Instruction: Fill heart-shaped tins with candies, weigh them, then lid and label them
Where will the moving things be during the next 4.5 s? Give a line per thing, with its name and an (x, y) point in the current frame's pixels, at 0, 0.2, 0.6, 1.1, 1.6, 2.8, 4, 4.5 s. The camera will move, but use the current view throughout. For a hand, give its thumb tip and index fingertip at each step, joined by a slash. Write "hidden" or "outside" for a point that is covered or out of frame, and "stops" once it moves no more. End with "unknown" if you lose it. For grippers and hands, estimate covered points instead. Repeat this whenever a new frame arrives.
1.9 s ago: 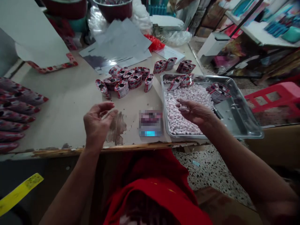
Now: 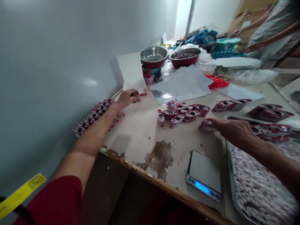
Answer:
red patterned candy container: (135, 96) (121, 105) (121, 107) stops
red patterned candy container: (208, 142) (208, 150) (204, 166) (211, 168) (211, 168) (269, 165) (210, 167) (210, 167)
left hand: (138, 102)/(139, 97) (129, 107)/(127, 104) unknown

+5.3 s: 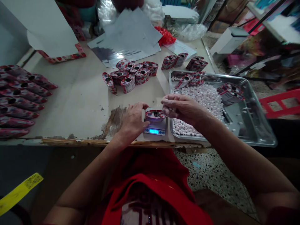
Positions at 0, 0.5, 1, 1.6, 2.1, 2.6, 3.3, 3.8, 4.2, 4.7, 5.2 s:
red patterned candy container: (155, 116) (165, 98) (147, 99) (48, 62) hidden hidden (45, 74) stops
red patterned candy container: (128, 84) (128, 84) (128, 84) (126, 85) (153, 116) (156, 114) (156, 114) (178, 94) (180, 100) (156, 115) (157, 115)
left hand: (147, 121)/(149, 108) (165, 104)/(174, 100) (153, 101)/(146, 93) (47, 54)/(38, 53) unknown
right hand: (163, 100)/(166, 104) (181, 100)/(177, 99) (181, 98)/(180, 93) (130, 85)/(130, 85) (158, 116)/(158, 120) (185, 123)/(181, 112) (194, 110)/(194, 106) (186, 98)/(181, 97) (183, 101)/(181, 96) (190, 105)/(191, 103) (155, 113)/(157, 113)

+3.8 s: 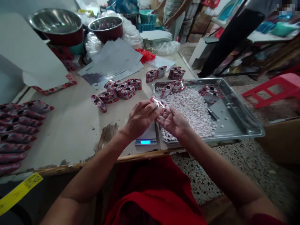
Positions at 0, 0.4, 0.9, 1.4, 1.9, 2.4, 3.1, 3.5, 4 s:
red patterned candy container: (158, 104) (162, 109) (143, 127) (142, 127) (142, 127) (142, 127) (86, 100) (30, 85) (27, 101)
red patterned candy container: (98, 103) (98, 103) (98, 103) (98, 103) (98, 103) (98, 103) (97, 102) (96, 102) (132, 121)
left hand: (155, 113)/(160, 110) (157, 110)/(159, 105) (145, 130)/(140, 121) (119, 129)/(113, 120) (120, 128)/(115, 120) (128, 130)/(123, 123) (92, 100)/(90, 94) (42, 88)/(39, 83) (43, 94)/(38, 93)
right hand: (168, 106)/(163, 106) (168, 109)/(164, 105) (173, 112)/(173, 109) (140, 126)/(143, 125) (167, 110)/(168, 102) (148, 115)/(146, 108) (111, 101)/(112, 100) (93, 108)/(97, 104) (135, 124)/(141, 126)

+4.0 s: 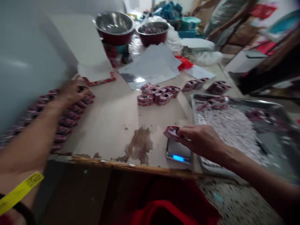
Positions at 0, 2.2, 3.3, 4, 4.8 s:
red patterned candy container: (84, 91) (93, 93) stops
red patterned candy container: (172, 133) (226, 133) (174, 128) (190, 146) (190, 146)
left hand: (97, 87)/(92, 85) (213, 133)/(219, 132) (176, 131)/(168, 121) (178, 143)/(171, 126) (171, 137)/(167, 126)

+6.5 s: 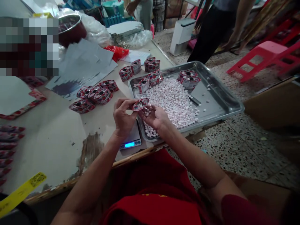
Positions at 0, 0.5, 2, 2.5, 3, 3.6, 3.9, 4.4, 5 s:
red patterned candy container: (141, 104) (122, 131) (124, 130) (125, 128) (127, 115) (127, 110) (125, 116) (127, 127) (127, 127)
left hand: (138, 108)/(138, 102) (126, 134)/(119, 125) (119, 138)/(105, 126) (126, 132)/(122, 124) (122, 116)/(126, 112) (125, 114)/(129, 111) (125, 118)/(119, 113) (119, 133)/(107, 122) (86, 138)/(77, 133)
right hand: (149, 106)/(147, 102) (142, 110)/(148, 112) (153, 103)/(149, 100) (146, 109)/(143, 105) (139, 113)/(132, 112) (140, 109)/(136, 106) (138, 115)/(136, 109) (132, 111)/(129, 108) (128, 112)/(130, 113)

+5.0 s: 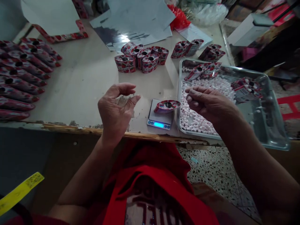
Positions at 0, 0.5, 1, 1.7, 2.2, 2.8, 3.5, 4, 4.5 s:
red patterned candy container: (167, 106) (167, 106) (28, 96) outside (41, 116) (41, 116) (41, 116) (41, 116) hidden
red patterned candy container: (126, 64) (126, 64) (126, 64) (151, 92) (166, 105) (166, 105) (164, 106) (209, 90) (207, 88)
left hand: (139, 96)/(136, 87) (166, 113)/(163, 92) (51, 98)/(48, 93) (22, 118)/(29, 108) unknown
right hand: (186, 91)/(185, 93) (184, 87)/(186, 89) (165, 85)/(165, 78) (151, 92)/(154, 93) (190, 111)/(195, 105) (193, 113)/(194, 113) (195, 105)/(196, 106) (205, 94)/(203, 94) (201, 93)/(203, 90)

